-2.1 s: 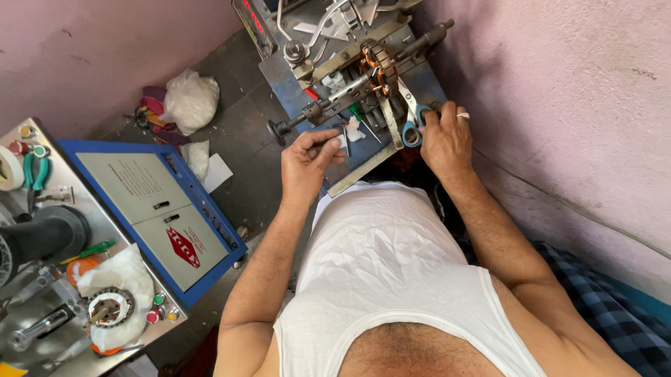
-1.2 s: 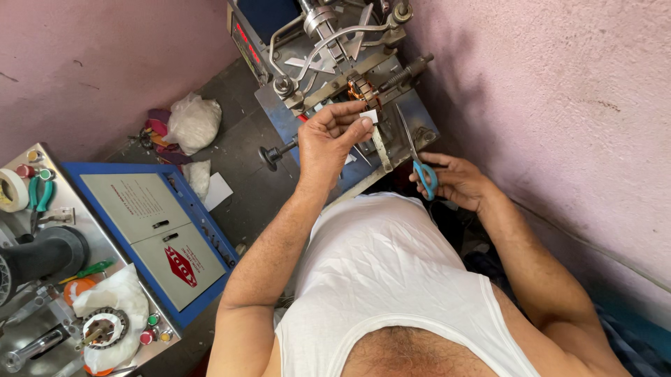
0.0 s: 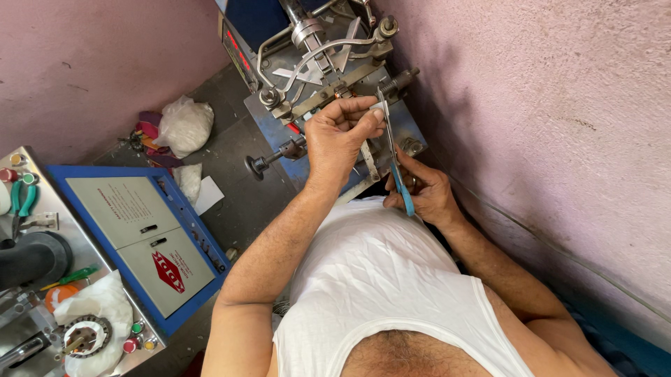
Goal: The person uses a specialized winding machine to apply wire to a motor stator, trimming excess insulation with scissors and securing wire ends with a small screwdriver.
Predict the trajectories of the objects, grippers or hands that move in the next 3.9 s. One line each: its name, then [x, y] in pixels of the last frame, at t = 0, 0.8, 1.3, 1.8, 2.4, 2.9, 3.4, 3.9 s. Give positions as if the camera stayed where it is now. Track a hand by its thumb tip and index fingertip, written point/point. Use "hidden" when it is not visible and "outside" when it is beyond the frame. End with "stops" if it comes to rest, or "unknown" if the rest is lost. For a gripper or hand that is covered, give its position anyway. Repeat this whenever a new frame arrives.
blue-handled scissors: [394, 163] [386, 129] [382, 143] stops
small white insulation paper piece: [380, 109] [353, 129] [366, 134] [374, 130] [373, 131] [362, 108] [355, 108] [353, 111]
left hand: [377, 112]/[373, 100] [348, 134]/[346, 124] [361, 136]/[358, 126] [373, 142]/[368, 126] [371, 138]/[367, 128] [341, 119]/[328, 83] [344, 124]/[338, 85] [346, 128]/[340, 90]
right hand: [388, 206]/[393, 150] [391, 163]/[387, 120] [377, 144]/[371, 121] [381, 132]/[378, 118] [378, 135]/[376, 123] [367, 113]/[366, 105] [358, 112]/[359, 106] [360, 116]/[357, 109]

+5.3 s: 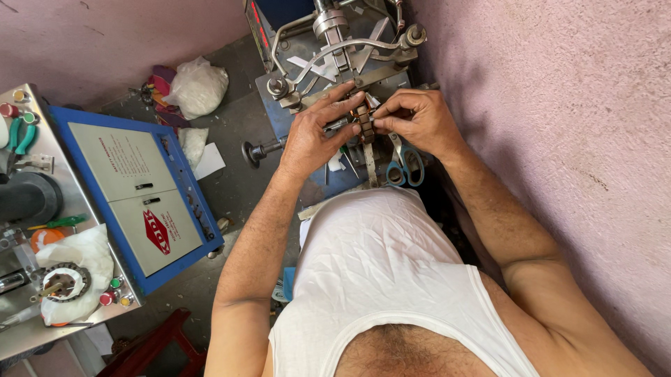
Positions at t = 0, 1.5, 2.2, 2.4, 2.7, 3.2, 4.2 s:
small green-handled screwdriver: [348, 158] [348, 158] [348, 158] [340, 158] [344, 155] [343, 155] [389, 171]
copper-wound motor stator: [363, 118] [360, 120] [350, 124] [353, 127] [356, 131] [358, 131] [360, 127]
left hand: [361, 132]/[363, 94] [356, 130]/[359, 96] [336, 133]/[343, 91] [338, 137]/[347, 95] [341, 143]/[354, 100] [339, 148]/[355, 101] [356, 150]/[356, 100]
right hand: [377, 121]/[377, 115] [371, 117]/[371, 116] [352, 180]/[356, 173] [346, 178]/[354, 175] [346, 173]/[348, 172] [346, 170]/[349, 171] [392, 168]/[398, 164]

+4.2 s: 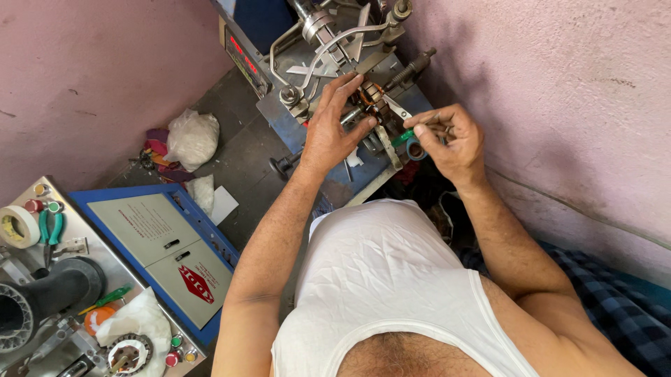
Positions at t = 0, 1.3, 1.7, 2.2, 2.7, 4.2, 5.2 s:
small green-handled screwdriver: [412, 133] [393, 94] [390, 96] [387, 96] [388, 93] [392, 90] [443, 116]
left hand: [374, 123]/[361, 75] [371, 111]/[358, 71] [369, 112]/[355, 67] [372, 110]/[350, 59] [368, 112]/[351, 65] [366, 109]/[348, 67] [377, 111]/[391, 85]
right hand: [416, 126]/[420, 121] [394, 103]/[394, 91] [390, 101]/[393, 89] [388, 102]/[391, 93] [391, 95]/[394, 86] [385, 91]/[381, 83] [454, 122]/[436, 109]

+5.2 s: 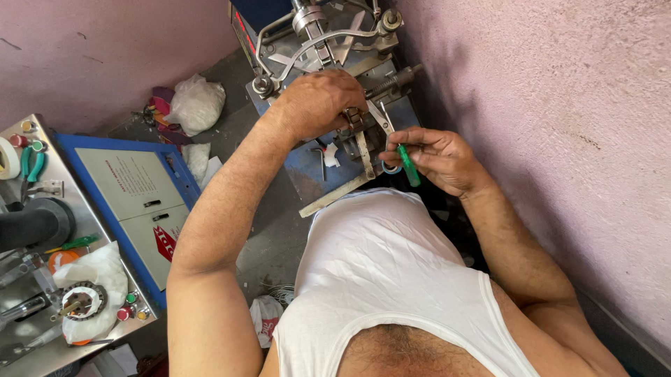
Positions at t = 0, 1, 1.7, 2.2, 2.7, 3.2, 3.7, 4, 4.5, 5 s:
small green-handled screwdriver: [402, 150] [376, 138] [364, 156] [358, 151] [338, 172] [336, 162] [335, 152] stops
copper-wound motor stator: [354, 115] [351, 112] [355, 118] [352, 117] [341, 117] [347, 114] [351, 110] [355, 110] [348, 103] [348, 103]
left hand: [345, 129]/[363, 108] [345, 127]/[361, 105] [348, 132]/[365, 111] [344, 133]/[362, 112] [341, 139]/[343, 87] [346, 134]/[341, 79] [347, 123]/[345, 74] [353, 121]/[349, 75] [333, 166]/[329, 159] [336, 167]/[328, 159]
right hand: [412, 158]/[398, 141] [365, 129]/[366, 123] [358, 147]/[357, 141] [353, 139]/[350, 134] [356, 187]/[348, 169] [340, 159]/[343, 152] [382, 159]/[389, 152] [396, 163]/[403, 143] [400, 159]/[403, 129] [405, 162]/[406, 134]

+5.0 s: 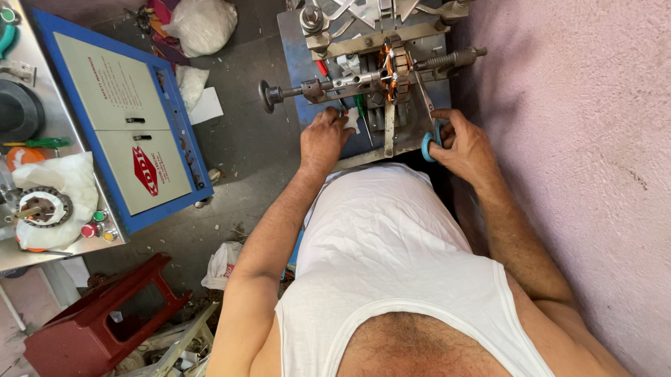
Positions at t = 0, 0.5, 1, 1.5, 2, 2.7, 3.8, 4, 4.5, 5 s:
blue-handled scissors: [432, 115] [436, 116] [443, 143] [475, 149] [500, 149] [491, 149] [461, 120] stops
small white insulation paper piece: [350, 118] [346, 120] [352, 119] [430, 87] [441, 88] [436, 89] [394, 116] [403, 124] [407, 127] [409, 88]
left hand: [352, 131]/[345, 121] [343, 125]/[339, 122] [350, 125]/[349, 115] [433, 93]/[434, 80] [452, 91]/[450, 78] [446, 92]/[445, 78] [395, 117]/[393, 105] [408, 125]/[408, 115] [411, 134]/[414, 122] [402, 92]/[419, 39]
right hand: [428, 145]/[437, 115] [434, 149]/[442, 117] [450, 178]/[447, 139] [432, 198]/[446, 134] [432, 196]/[454, 129] [432, 189]/[455, 127] [415, 136]/[420, 107] [417, 138]/[418, 118] [421, 133]/[425, 120] [422, 92]/[428, 83]

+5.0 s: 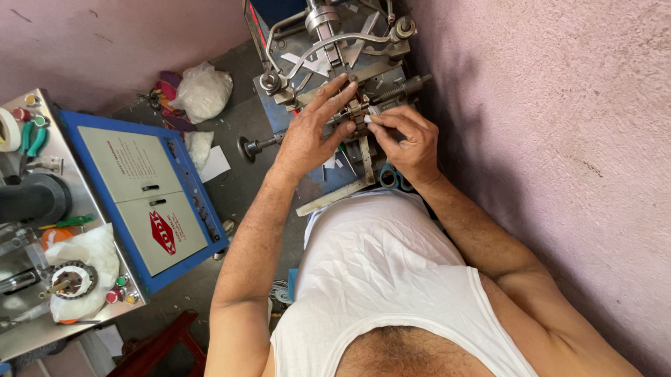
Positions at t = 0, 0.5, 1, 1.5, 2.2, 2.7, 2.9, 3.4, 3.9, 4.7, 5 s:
small white insulation paper piece: [368, 119] [367, 111] [364, 111] [361, 112] [362, 114] [360, 115] [359, 115] [356, 115] stops
right hand: [372, 124]/[374, 116] [368, 118]/[372, 114] [368, 117]/[370, 110] [368, 118]/[367, 110] [367, 120]/[368, 112] [364, 122]/[363, 113] stops

